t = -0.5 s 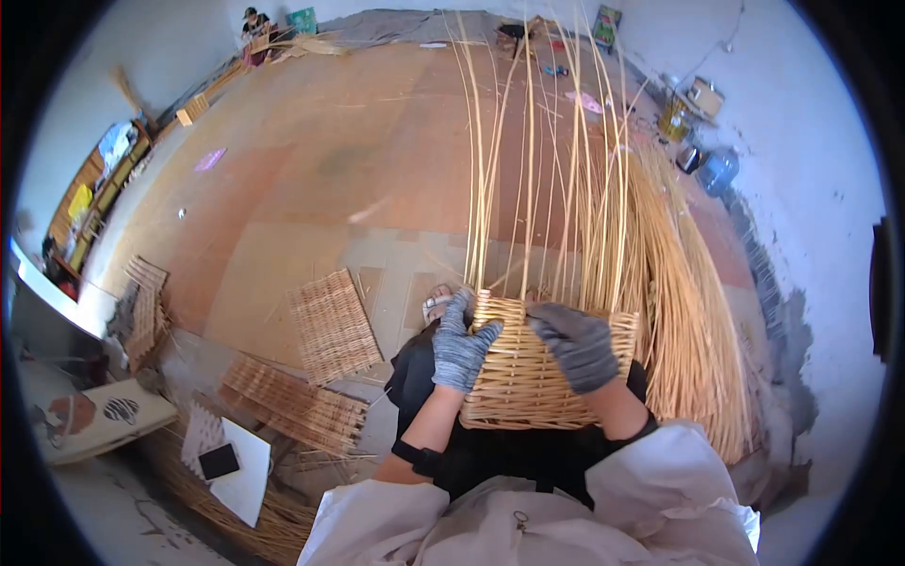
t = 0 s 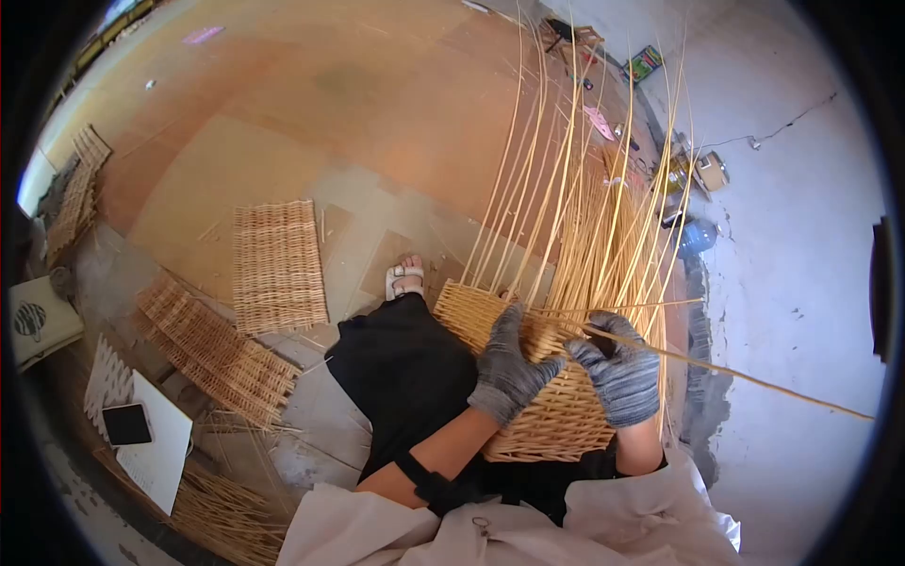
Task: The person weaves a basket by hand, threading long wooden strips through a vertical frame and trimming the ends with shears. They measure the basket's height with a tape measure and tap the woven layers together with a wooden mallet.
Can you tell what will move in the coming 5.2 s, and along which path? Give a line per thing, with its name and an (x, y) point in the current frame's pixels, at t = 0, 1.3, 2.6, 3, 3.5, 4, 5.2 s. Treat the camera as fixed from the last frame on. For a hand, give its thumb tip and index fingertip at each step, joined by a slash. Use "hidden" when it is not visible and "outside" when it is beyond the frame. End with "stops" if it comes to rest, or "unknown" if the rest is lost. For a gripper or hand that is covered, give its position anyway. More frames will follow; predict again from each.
woven wicker basket with upright stakes: (544, 379) (556, 369) (473, 374) (482, 383) (486, 375) (494, 382) (493, 423)
long wicker weaving strip: (714, 368) (688, 375) (591, 290) stops
left hand: (551, 360)/(516, 307) (560, 355)/(543, 309) (285, 490)/(280, 481) (250, 527)/(250, 517) (267, 503)/(261, 504) (276, 520)/(275, 518) (430, 502)/(451, 480)
right hand: (575, 342)/(589, 330) (588, 328)/(576, 314) (503, 438)/(516, 426) (477, 433)/(482, 430) (510, 444)/(515, 438) (516, 450)/(521, 438) (559, 513)/(538, 473)

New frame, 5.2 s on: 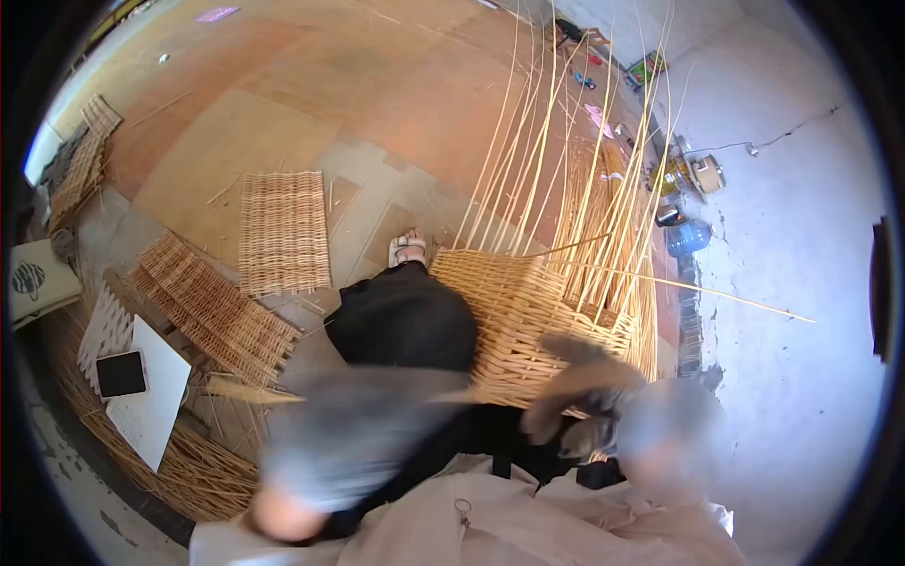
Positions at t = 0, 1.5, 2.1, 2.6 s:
woven wicker basket with upright stakes: (530, 325) (514, 288) (517, 276) (537, 271)
long wicker weaving strip: (693, 287) (559, 255) hidden hidden
long wicker weaving strip: (361, 396) (619, 292) (633, 272) (603, 299)
left hand: (457, 430)/(481, 401) (539, 291)/(531, 241) (538, 295)/(536, 266) (538, 272)/(549, 268)
right hand: (600, 417)/(572, 384) (568, 283)/(560, 262) (559, 280)/(562, 261) (568, 284)/(559, 267)

